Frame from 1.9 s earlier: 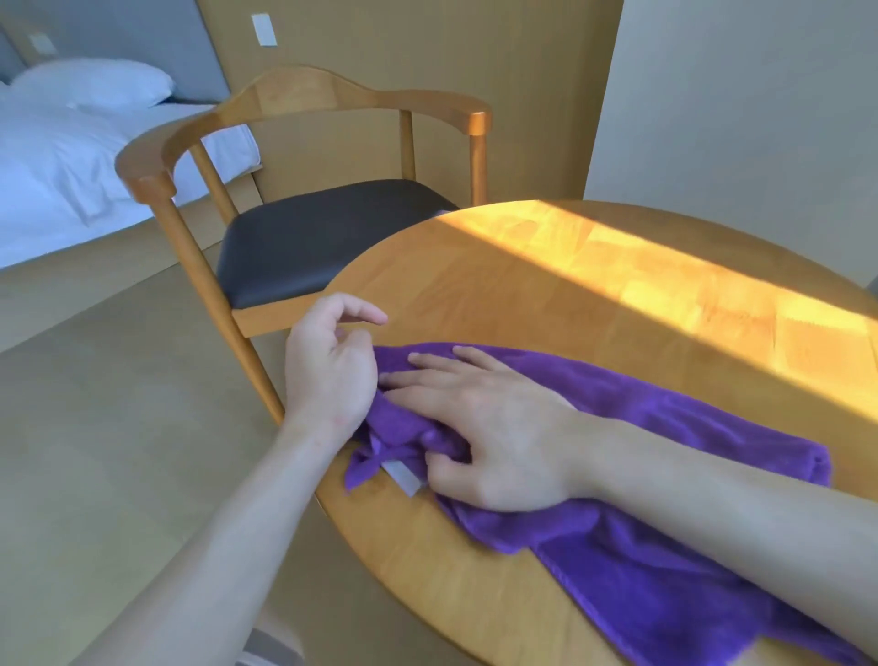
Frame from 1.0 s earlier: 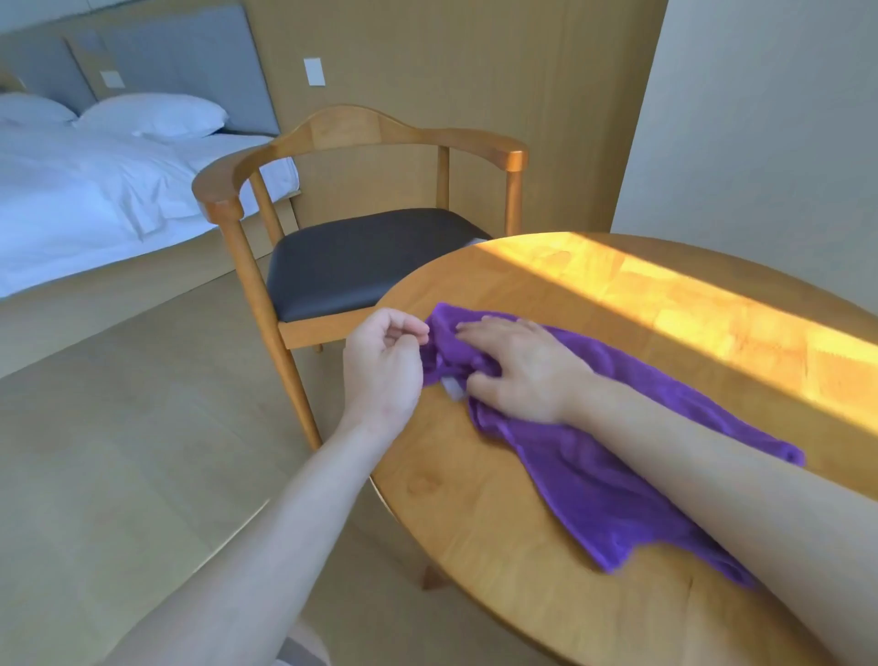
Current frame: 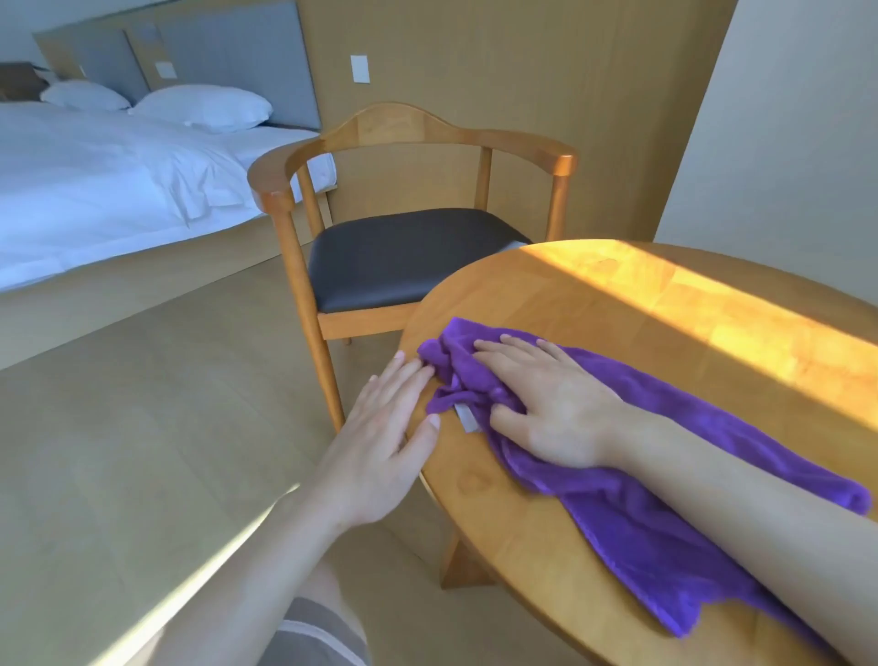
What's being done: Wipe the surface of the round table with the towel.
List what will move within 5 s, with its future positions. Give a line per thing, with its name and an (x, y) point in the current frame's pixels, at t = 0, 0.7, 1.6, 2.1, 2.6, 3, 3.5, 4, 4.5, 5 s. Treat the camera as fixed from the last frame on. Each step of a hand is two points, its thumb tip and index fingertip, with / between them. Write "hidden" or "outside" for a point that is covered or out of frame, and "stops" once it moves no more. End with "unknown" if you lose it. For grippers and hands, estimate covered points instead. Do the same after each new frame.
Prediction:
purple towel: (624, 494) (555, 443) (598, 494) (647, 428) (680, 451) (585, 365) (628, 425) (662, 465) (710, 444) (849, 544)
left hand: (434, 407)/(436, 360) (385, 414)/(393, 353) (410, 414)/(418, 366) (484, 431)/(452, 358) (489, 402)/(458, 343) (487, 400)/(459, 345) (487, 398)/(459, 341) (500, 390)/(492, 336) (603, 385)/(577, 332) (602, 384)/(579, 334)
right hand: (490, 406)/(469, 350) (431, 370)/(417, 329) (475, 419)/(440, 363) (546, 332)/(541, 314) (578, 379)/(544, 331) (525, 292)/(533, 292) (517, 349)/(493, 312) (550, 366)/(533, 324) (626, 335)/(623, 334) (704, 406)/(671, 365)

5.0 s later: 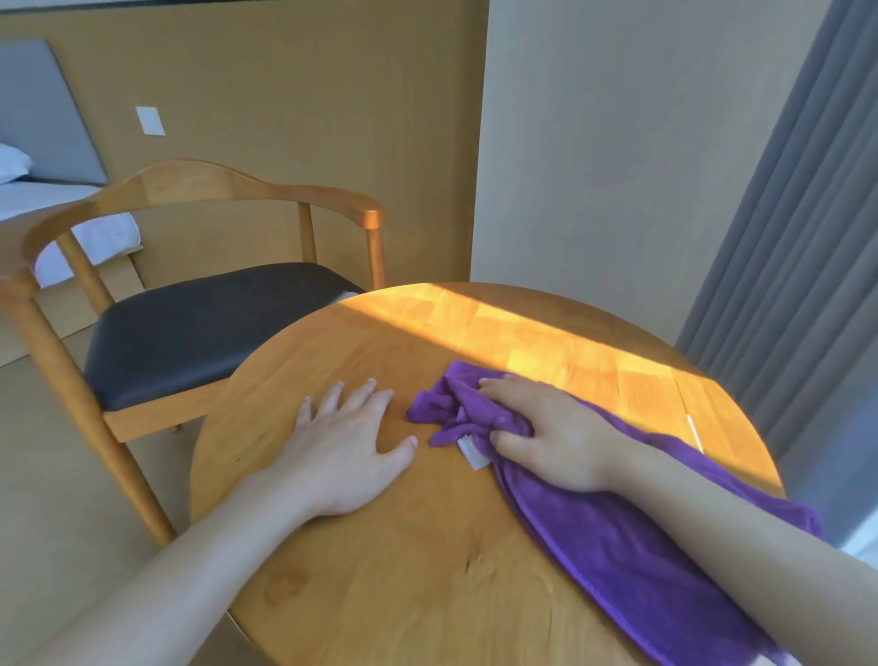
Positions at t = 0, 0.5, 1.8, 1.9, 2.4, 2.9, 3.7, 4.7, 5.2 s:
purple towel: (610, 525) (658, 535) (644, 434) (629, 417) (637, 466) (596, 402) (564, 365) (544, 378) (535, 386)
left hand: (415, 434)/(395, 385) (462, 402)/(461, 379) (525, 388)/(522, 358) (525, 389)/(522, 361) (525, 386)/(518, 352) (526, 381)/(514, 355) (512, 378)/(496, 358) (496, 374)/(481, 356) (495, 373)/(484, 359)
right hand: (495, 435)/(472, 400) (533, 444)/(509, 404) (602, 333)/(615, 342) (583, 326)/(595, 334) (570, 369)/(577, 343) (542, 326)/(545, 312) (515, 303)/(517, 306) (486, 326)/(488, 309) unknown

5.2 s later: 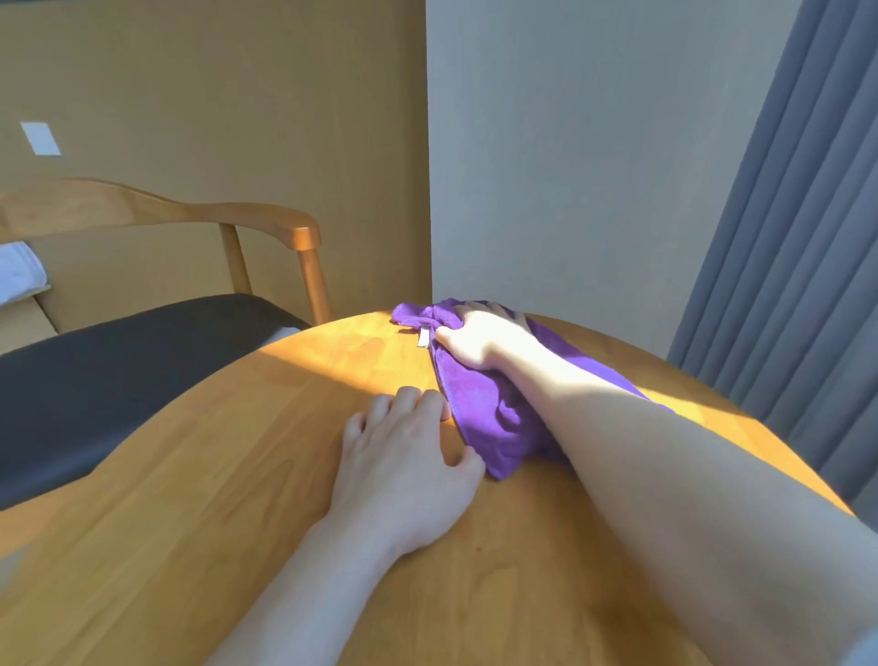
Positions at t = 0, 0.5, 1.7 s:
purple towel: (523, 437) (512, 452) (506, 441)
left hand: (470, 439)/(454, 415) (452, 445)/(438, 416) (436, 435)/(422, 402)

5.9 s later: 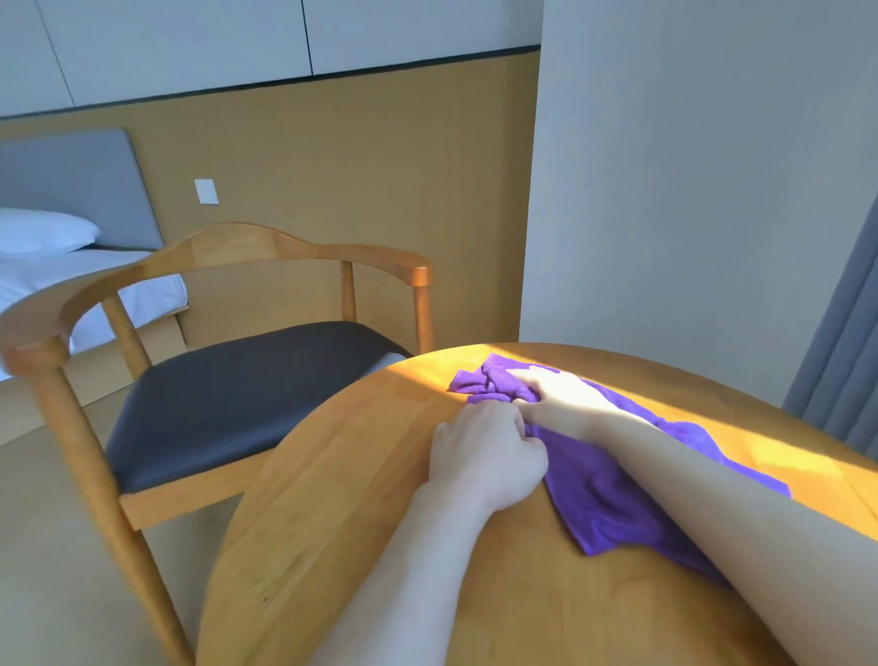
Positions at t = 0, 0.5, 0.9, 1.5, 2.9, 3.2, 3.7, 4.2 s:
purple towel: (597, 467) (572, 452) (487, 430) (511, 440) (503, 492) (486, 462) (484, 542) (423, 488)
left hand: (525, 432)/(524, 448) (385, 445)/(369, 418) (367, 441)/(368, 417) (367, 439)/(368, 414) (346, 440)/(360, 429) (337, 440)/(349, 413) (329, 432)/(335, 386) (264, 600)/(241, 515)
right hand: (512, 404)/(509, 394) (511, 370)/(511, 379) (421, 368)/(423, 382) (426, 376)/(425, 378) (393, 435)/(380, 404) (403, 394)/(406, 403) (372, 459)/(358, 422) (346, 414)/(351, 404)

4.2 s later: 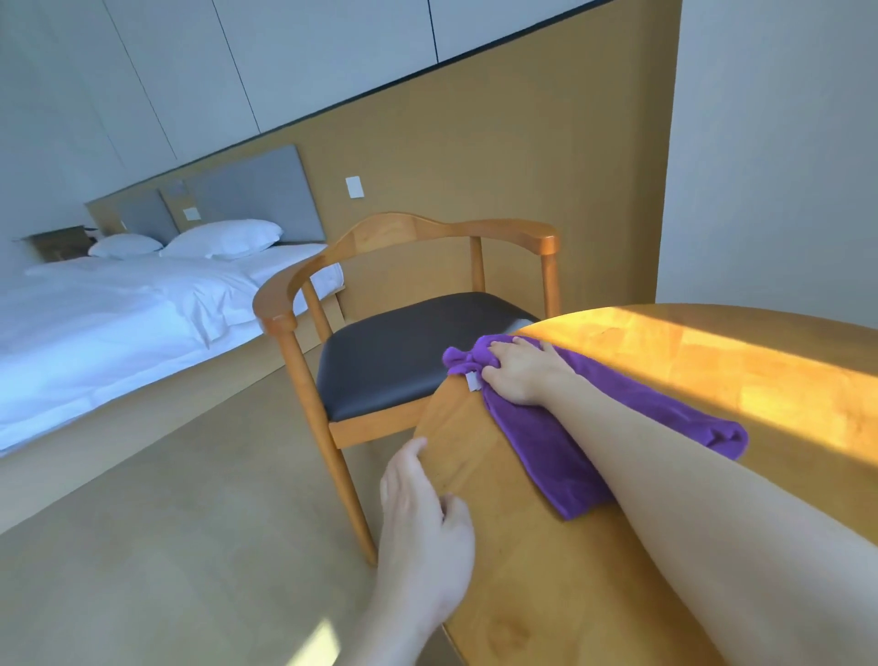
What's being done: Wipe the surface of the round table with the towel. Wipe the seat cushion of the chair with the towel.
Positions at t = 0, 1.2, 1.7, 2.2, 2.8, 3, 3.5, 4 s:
purple towel: (556, 433) (588, 531) outside outside (658, 523) (663, 548) (538, 478) (477, 434)
left hand: (444, 486)/(426, 429) (395, 467)/(405, 441) (444, 456)/(475, 449) (452, 465)/(464, 445) (460, 462)/(458, 434) (450, 464)/(456, 435) (350, 419)/(359, 399) (324, 394)/(335, 379)
right hand: (488, 367)/(490, 361) (448, 481)/(420, 435) (560, 665)/(471, 579) outside/(522, 590) (519, 444)/(505, 407) (530, 472)/(498, 445) (457, 416)/(450, 386) (458, 371)/(440, 377)

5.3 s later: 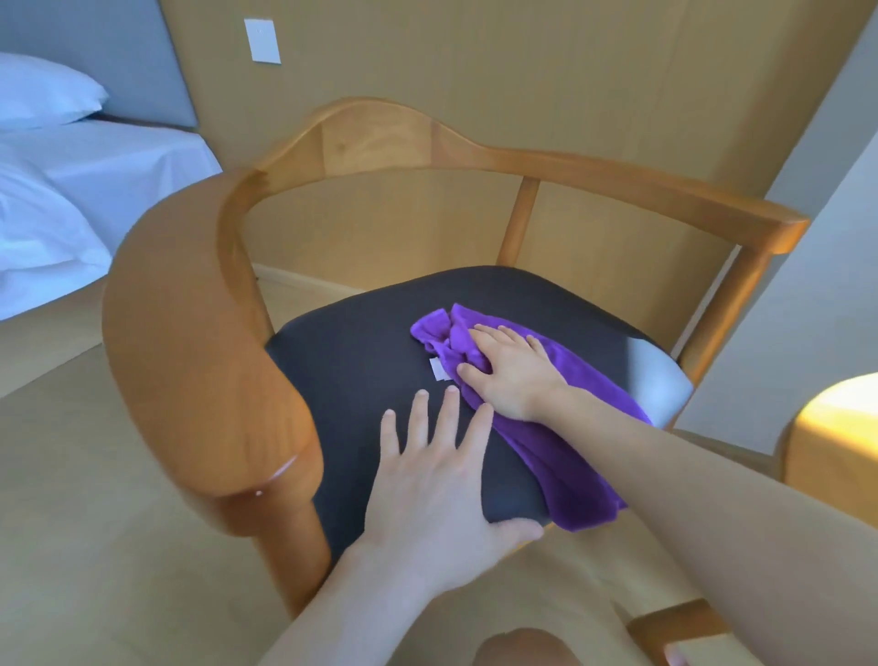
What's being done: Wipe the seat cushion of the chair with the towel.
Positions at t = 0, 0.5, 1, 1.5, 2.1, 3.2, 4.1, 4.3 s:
purple towel: (549, 437) (518, 426) (398, 420) (399, 429) (395, 444) (476, 411) (452, 385) (456, 393)
left hand: (540, 517)/(489, 393) (443, 547)/(445, 410) (302, 446)/(313, 365) (305, 354)/(324, 334) (300, 363)/(318, 335) (384, 335)/(399, 312) stops
right hand: (461, 364)/(466, 329) (454, 342)/(459, 355) (352, 339)/(359, 322) (356, 356)/(359, 358) (356, 381)/(340, 364) (459, 316)/(467, 315) (426, 321)/(436, 323) (444, 314)/(456, 322)

